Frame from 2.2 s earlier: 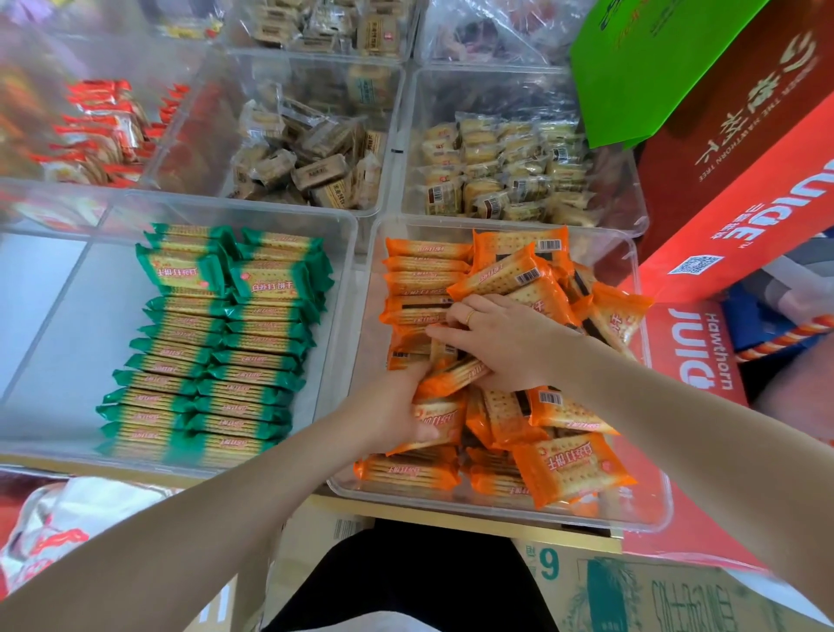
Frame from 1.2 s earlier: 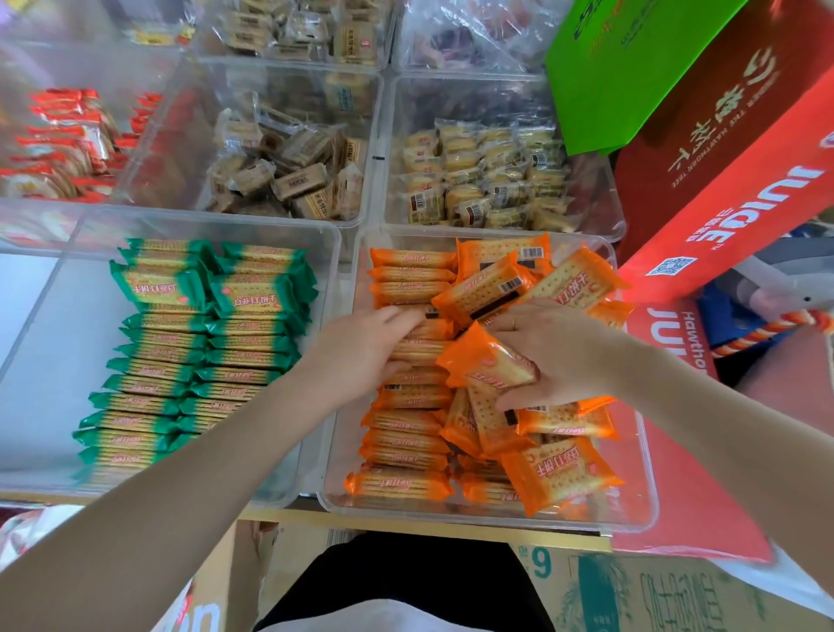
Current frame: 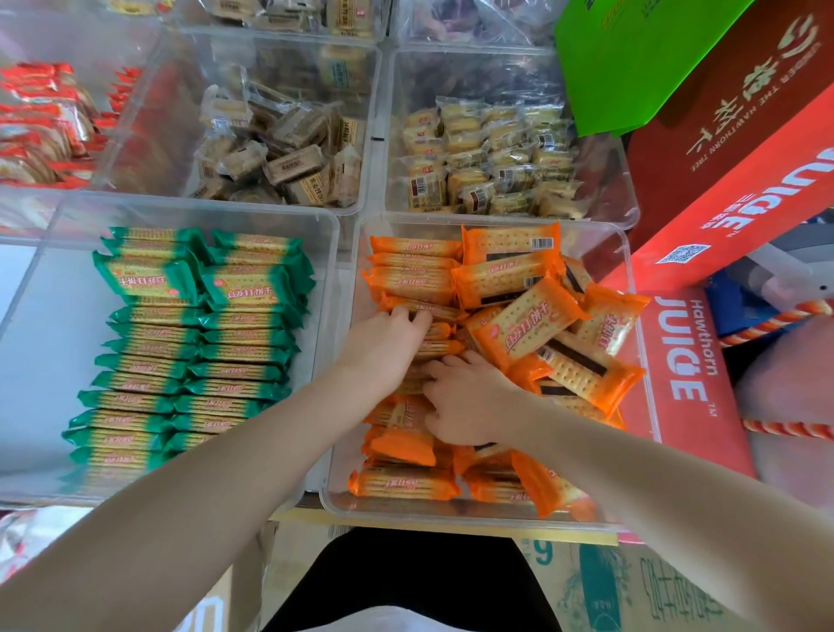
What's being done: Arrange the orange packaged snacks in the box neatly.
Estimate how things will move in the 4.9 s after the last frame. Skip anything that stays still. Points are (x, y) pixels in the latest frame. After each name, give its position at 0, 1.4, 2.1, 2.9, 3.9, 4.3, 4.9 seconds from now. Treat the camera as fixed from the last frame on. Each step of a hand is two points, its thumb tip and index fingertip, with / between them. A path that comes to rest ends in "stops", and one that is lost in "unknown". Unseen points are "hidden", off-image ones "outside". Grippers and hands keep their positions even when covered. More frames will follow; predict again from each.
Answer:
orange cracker packet: (526, 322) (526, 322) (526, 322) (464, 311) (476, 313) stops
left hand: (405, 329)/(420, 305) (392, 350)/(403, 307) (400, 340)/(414, 316) (397, 344)/(413, 312) (418, 340)/(421, 332) (412, 336)/(421, 319) (408, 339)/(424, 320)
right hand: (420, 402)/(426, 384) (425, 368)/(418, 344) (447, 376)/(428, 363) (460, 327)/(489, 279) (475, 392)/(464, 387) (446, 388)/(434, 350) (423, 410)/(431, 376)

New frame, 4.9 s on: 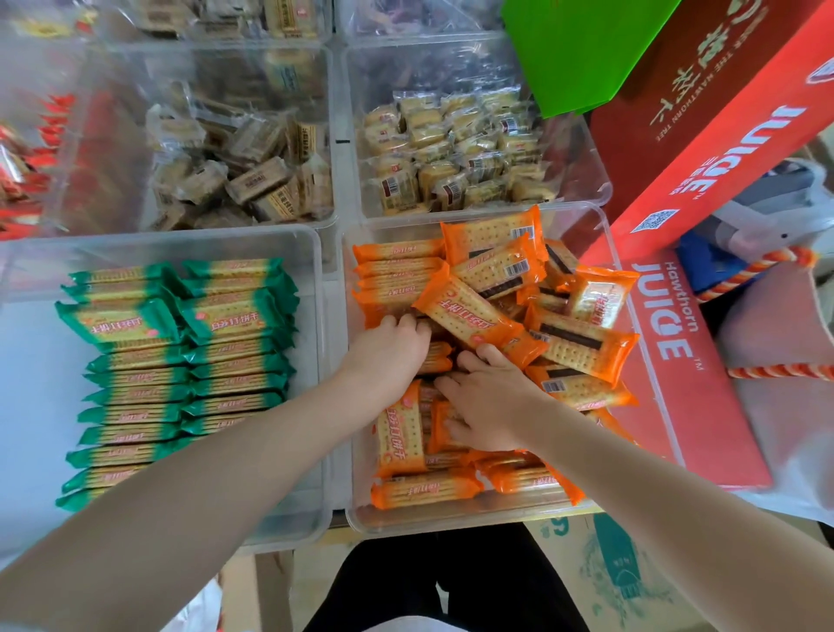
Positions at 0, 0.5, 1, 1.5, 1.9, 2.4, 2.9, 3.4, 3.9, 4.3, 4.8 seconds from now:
orange cracker packet: (467, 310) (444, 323) (412, 322) (421, 315) (418, 320) (420, 308) (424, 319) (425, 318) (424, 319) (436, 293) (433, 296)
left hand: (406, 344)/(419, 322) (411, 353)/(414, 337) (378, 335)/(389, 299) (396, 295)/(405, 285) (398, 297)/(408, 281) (391, 297)/(395, 290) (392, 306)/(407, 271) (397, 306)/(407, 269) (403, 302)/(412, 267) (408, 315)/(424, 292) (420, 366)/(413, 329)
right hand: (434, 413)/(434, 377) (473, 353)/(477, 306) (440, 321)/(432, 300) (442, 361)/(427, 335) (431, 366)/(417, 339) (427, 348)/(421, 328) (425, 368)/(418, 331) (468, 409)/(452, 371) (455, 401)/(444, 365) (432, 344)/(427, 306) (440, 348)/(437, 312)

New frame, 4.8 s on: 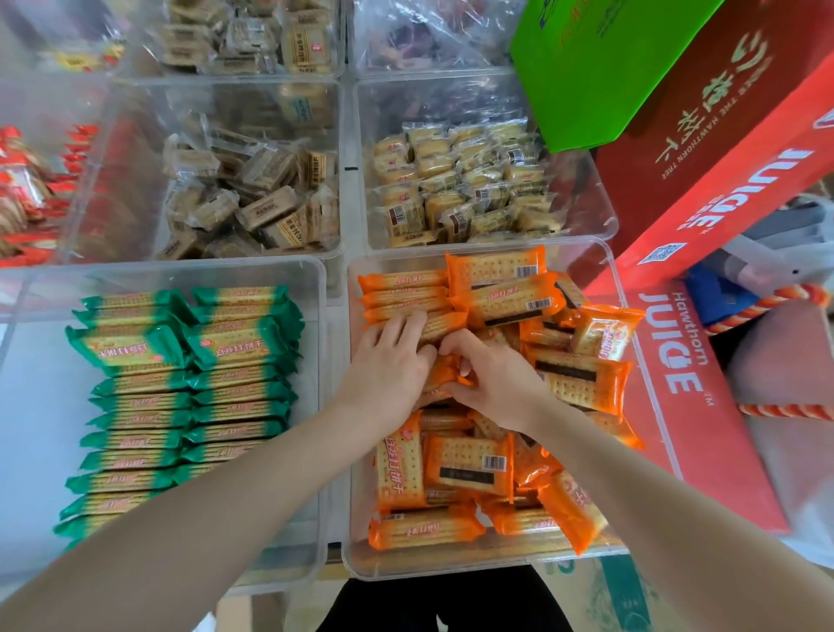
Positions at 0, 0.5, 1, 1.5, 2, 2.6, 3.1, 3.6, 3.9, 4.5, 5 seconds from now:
orange cracker packet: (437, 326) (433, 321) (425, 304) (430, 319) (433, 321) (450, 348) (450, 363) (450, 356) (458, 338) (429, 357) (429, 357)
orange cracker packet: (499, 356) (498, 352) (494, 377) (494, 377) (505, 379) (519, 375) (481, 394) (487, 378) (494, 371) (482, 392) (487, 388)
left hand: (422, 398)/(416, 360) (427, 380)/(426, 332) (402, 391)/(404, 333) (415, 378)/(422, 330) (418, 378)/(421, 331) (398, 392)/(410, 372) (418, 391)/(420, 366) (423, 387)/(415, 360) (401, 394)/(410, 356) (410, 365)/(406, 368) (413, 375)/(408, 373)
right hand: (442, 381)/(440, 344) (512, 437)/(501, 422) (440, 416)/(440, 401) (439, 405)/(440, 396) (418, 381)/(437, 372) (558, 377)/(550, 369) (488, 345)/(486, 350) (514, 371)/(507, 333) (524, 379)/(524, 345) (519, 376)/(495, 347) (520, 361)/(506, 353)

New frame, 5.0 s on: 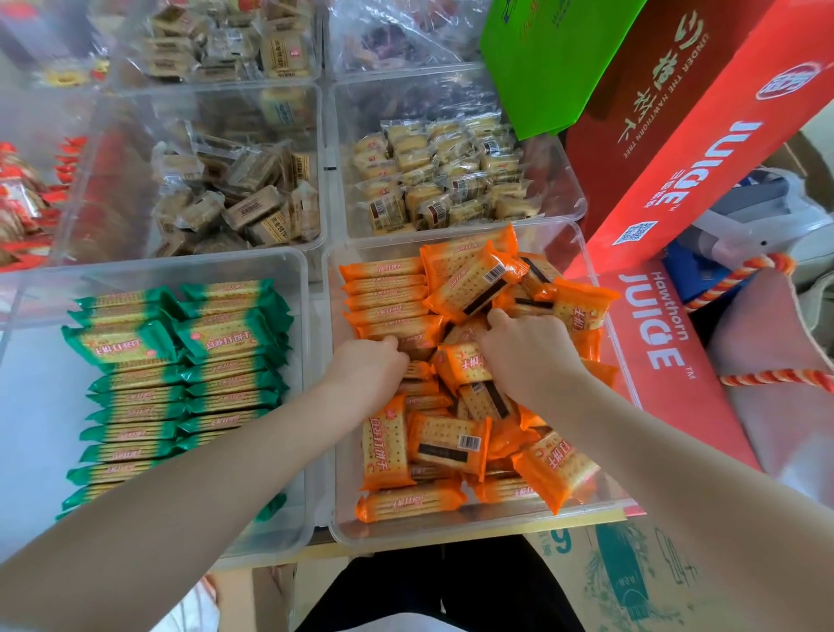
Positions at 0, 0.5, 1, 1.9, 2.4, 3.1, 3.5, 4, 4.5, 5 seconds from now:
orange cracker packet: (384, 443) (384, 443) (384, 443) (387, 447) (401, 343) (399, 348) (398, 350) stops
orange cracker packet: (465, 365) (457, 386) (474, 379) (445, 353) (466, 315) (368, 388) (409, 392) (406, 413) hidden hidden
orange cracker packet: hidden hidden hidden hidden hidden hidden hidden (458, 378) (432, 409) (425, 422)
left hand: (396, 358)/(393, 357) (386, 352)/(389, 355) (391, 350)/(397, 362) (385, 430)/(402, 390) (383, 358)/(362, 334) (369, 342)/(387, 330) (390, 380)/(387, 337) (423, 395)/(416, 359) (411, 389)/(419, 369) (423, 444)/(421, 347)
right hand: (496, 338)/(484, 332) (448, 384)/(437, 340) (468, 378)/(466, 319) (448, 357)/(455, 319) (468, 331)/(476, 282) (398, 395)/(395, 364) (414, 365)/(435, 300) (503, 304)/(471, 327) (435, 406)/(448, 371) (422, 439)/(439, 383)

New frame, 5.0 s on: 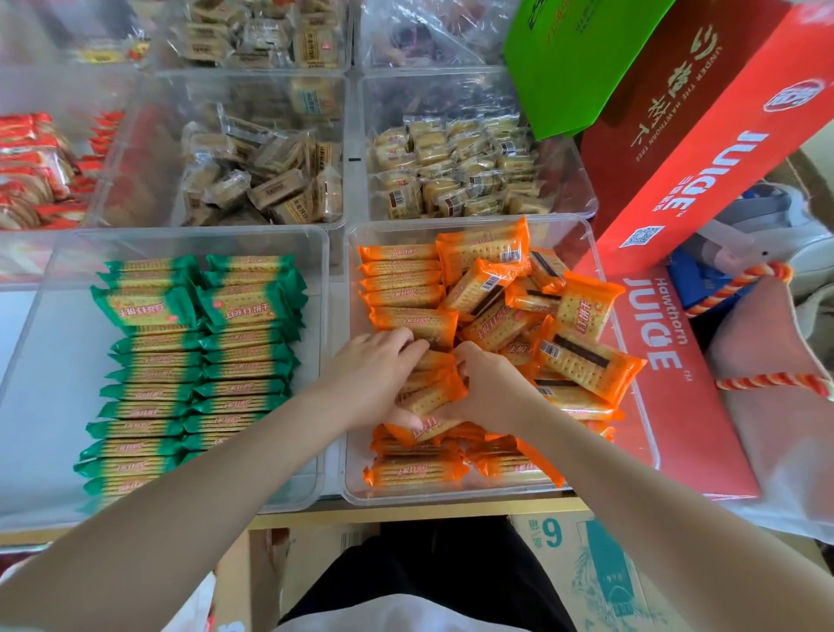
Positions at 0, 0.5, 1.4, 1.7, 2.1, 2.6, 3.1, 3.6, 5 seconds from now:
orange cracker packet: (435, 413) (435, 413) (499, 374) (480, 407) (441, 387) (426, 377) (423, 391) (427, 371) (414, 381)
orange cracker packet: (433, 397) (430, 367) (430, 357) (445, 370) (432, 351) (435, 346) (428, 360) (432, 348) (426, 362)
orange cracker packet: hidden hidden hidden hidden hidden hidden hidden (514, 330) (412, 408)
orange cracker packet: hidden hidden hidden hidden hidden hidden (483, 411) (483, 411) (479, 391)
left hand: (429, 417)/(433, 327) (421, 369)/(430, 307) (418, 367)/(422, 304) (443, 376)/(440, 330) (425, 361)/(434, 321) (412, 376)/(429, 311) (414, 389)/(427, 332) (418, 372)/(437, 306) (480, 302)/(470, 247)
right hand: (429, 412)/(448, 363) (476, 351)/(472, 341) (521, 359)/(512, 319) (485, 386)/(482, 357) (459, 385)/(473, 369) (465, 379)/(456, 355) (449, 381)/(451, 357) (553, 313)/(545, 303) (467, 425)/(484, 370)

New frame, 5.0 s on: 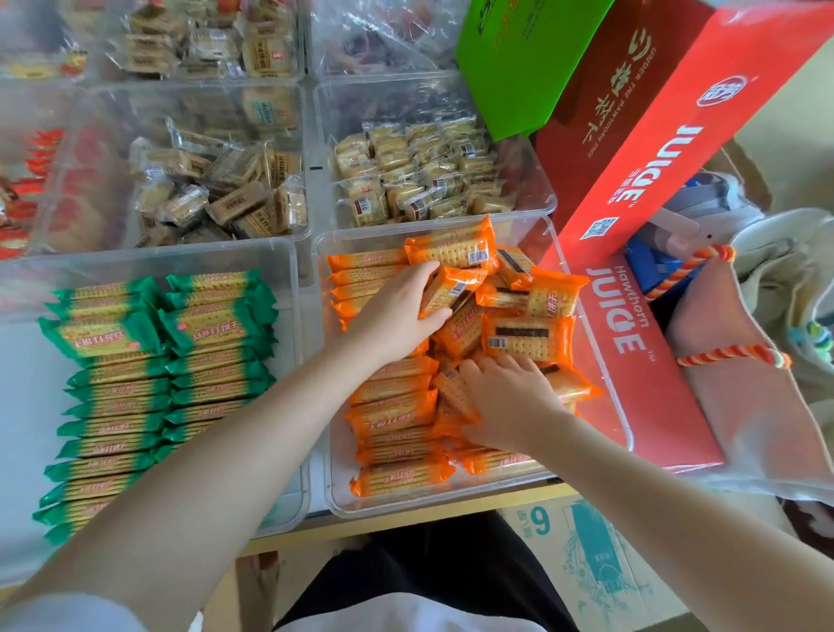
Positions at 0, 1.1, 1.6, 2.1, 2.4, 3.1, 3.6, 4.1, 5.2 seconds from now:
orange cracker packet: (394, 414) (416, 403) (391, 416) stops
orange cracker packet: (459, 391) (466, 367) (397, 342) (394, 351) (400, 331) (390, 355) (387, 368) stops
left hand: (452, 303)/(438, 250) (415, 439)/(404, 417) (380, 364)/(377, 326) (402, 371)/(379, 333) (388, 341)/(389, 311) (364, 351)/(371, 294) (372, 330)/(373, 291) (349, 353)/(361, 317) (372, 370)/(384, 332)
right hand: (450, 426)/(461, 369) (464, 370)/(461, 346) (404, 357)/(402, 316) (399, 376)/(387, 323) (402, 349)/(401, 314) (400, 372)/(399, 343) (418, 353)/(402, 340) (410, 353)/(395, 346) (433, 331)/(403, 333)

